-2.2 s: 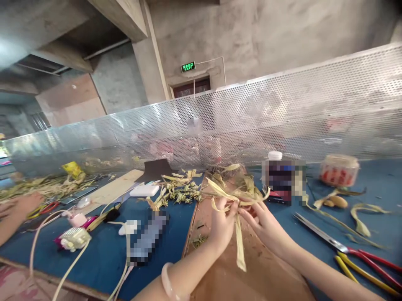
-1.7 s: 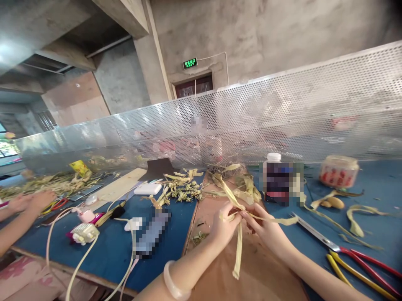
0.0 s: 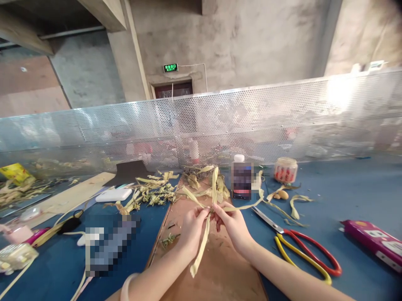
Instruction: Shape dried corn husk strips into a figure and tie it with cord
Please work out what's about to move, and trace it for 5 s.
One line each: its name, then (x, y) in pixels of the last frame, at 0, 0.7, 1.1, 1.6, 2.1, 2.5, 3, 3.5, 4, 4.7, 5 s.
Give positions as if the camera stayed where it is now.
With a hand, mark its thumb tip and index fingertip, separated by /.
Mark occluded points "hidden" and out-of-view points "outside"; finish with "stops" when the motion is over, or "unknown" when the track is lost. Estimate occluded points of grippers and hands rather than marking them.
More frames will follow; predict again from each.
left hand: (211, 207)/(211, 215) (215, 210)/(215, 208) (216, 208)/(218, 215) (211, 209)/(210, 207) (209, 207)/(211, 209) (209, 206)/(210, 206) (205, 205)/(209, 201) (207, 209)/(213, 202) (212, 209)/(214, 201) (209, 203)/(201, 189) (209, 204)/(205, 204)
right hand: (216, 205)/(217, 216) (218, 203)/(219, 201) (218, 205)/(215, 196) (210, 215)/(207, 197) (208, 221)/(204, 201) (208, 219)/(204, 204) (210, 215)/(211, 214) (213, 211)/(210, 202) (211, 225)/(209, 196) (214, 218)/(213, 196) (213, 217)/(216, 208)

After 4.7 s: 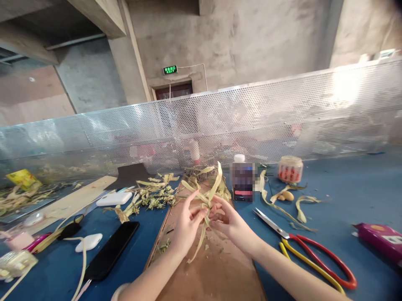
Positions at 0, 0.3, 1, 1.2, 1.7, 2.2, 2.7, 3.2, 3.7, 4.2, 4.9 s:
left hand: (206, 207)/(199, 193) (207, 208)/(202, 208) (204, 208)/(207, 212) (204, 208)/(207, 213) (210, 212)/(213, 210) (212, 214)/(212, 215) (209, 212)/(208, 216) (206, 209)/(206, 212) (211, 213)/(209, 211) (206, 211)/(207, 213) (200, 205)/(205, 205)
right hand: (212, 224)/(211, 199) (211, 222)/(214, 213) (210, 229)/(206, 216) (211, 228)/(206, 217) (214, 221)/(211, 214) (204, 238)/(200, 238) (213, 229)/(205, 228) (219, 208)/(218, 213) (219, 204)/(224, 217) (215, 206)/(221, 217) (215, 205)/(219, 218)

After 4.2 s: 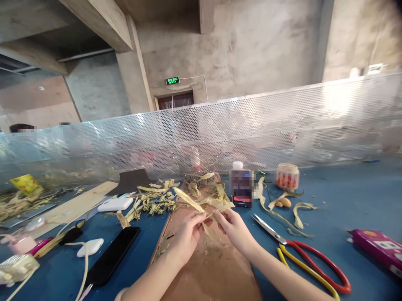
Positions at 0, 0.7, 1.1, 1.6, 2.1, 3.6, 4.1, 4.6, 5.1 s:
left hand: (207, 215)/(207, 217) (201, 210)/(205, 210) (206, 216)/(205, 212) (200, 212)/(199, 212) (212, 222)/(210, 222) (211, 220)/(207, 222) (209, 218)/(206, 214) (214, 223)/(214, 218) (207, 215)/(212, 212)
right hand: (215, 211)/(221, 222) (215, 210)/(219, 223) (216, 210)/(220, 222) (218, 212)/(223, 199) (213, 217)/(208, 216) (219, 216)/(207, 208) (215, 216)/(208, 216) (214, 217)/(214, 220) (216, 216)/(208, 215)

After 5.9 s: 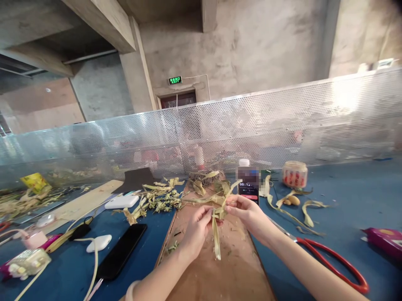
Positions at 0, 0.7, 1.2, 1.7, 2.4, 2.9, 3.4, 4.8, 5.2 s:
dried corn husk strip bundle: (217, 214) (217, 218) (216, 214) (214, 216) (216, 217) (221, 217) (225, 212) stops
left hand: (213, 210)/(218, 209) (215, 212)/(218, 216) (208, 207)/(209, 212) (205, 206)/(206, 213) (208, 207)/(210, 214) (215, 212)/(215, 222) (214, 215)/(219, 214) (211, 220)/(227, 212) (215, 213)/(213, 213)
right hand: (227, 208)/(226, 204) (224, 216)/(222, 217) (219, 215)/(220, 220) (221, 209)/(218, 221) (226, 207)/(228, 218) (230, 206)/(234, 218) (234, 201)/(238, 212) (229, 203)/(229, 214) (230, 201)/(226, 209)

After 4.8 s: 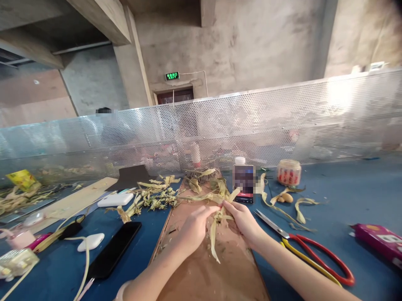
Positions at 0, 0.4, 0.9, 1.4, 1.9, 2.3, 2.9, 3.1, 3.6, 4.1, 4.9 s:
dried corn husk strip bundle: (220, 212) (220, 211) (220, 211) (220, 210) (218, 215) (217, 216) (218, 215) (214, 212) (211, 212) stops
left hand: (206, 218)/(222, 210) (210, 211)/(209, 211) (214, 218)/(215, 218) (212, 215)/(214, 216) (215, 210)/(219, 218) (215, 211)/(213, 217) (216, 211)/(212, 219) (211, 208)/(207, 216) (206, 207)/(203, 214) (208, 207)/(206, 214) (210, 208)/(207, 218)
right hand: (225, 201)/(225, 211) (226, 199)/(222, 206) (224, 201)/(229, 210) (225, 202)/(227, 209) (221, 206)/(222, 216) (221, 205)/(222, 219) (221, 205)/(222, 211) (220, 208)/(221, 212) (219, 216)/(215, 221) (218, 217)/(215, 221) (215, 221)/(213, 215)

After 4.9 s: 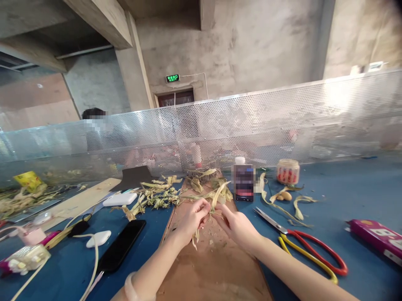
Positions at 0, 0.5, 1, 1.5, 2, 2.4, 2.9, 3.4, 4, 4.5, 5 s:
left hand: (212, 205)/(209, 214) (211, 206)/(210, 214) (213, 208)/(215, 211) (217, 211)/(219, 218) (213, 208)/(213, 207) (211, 207)/(211, 201) (214, 210)/(212, 199) (217, 216)/(214, 196) (212, 207)/(212, 214) (210, 204)/(207, 214) (210, 206)/(208, 214)
right hand: (217, 217)/(215, 212) (217, 218)/(215, 212) (217, 207)/(219, 212) (219, 206)/(221, 211) (214, 210)/(216, 213) (214, 212)/(214, 213) (216, 211)/(217, 215) (218, 209)/(220, 214) (216, 212)/(215, 212) stops

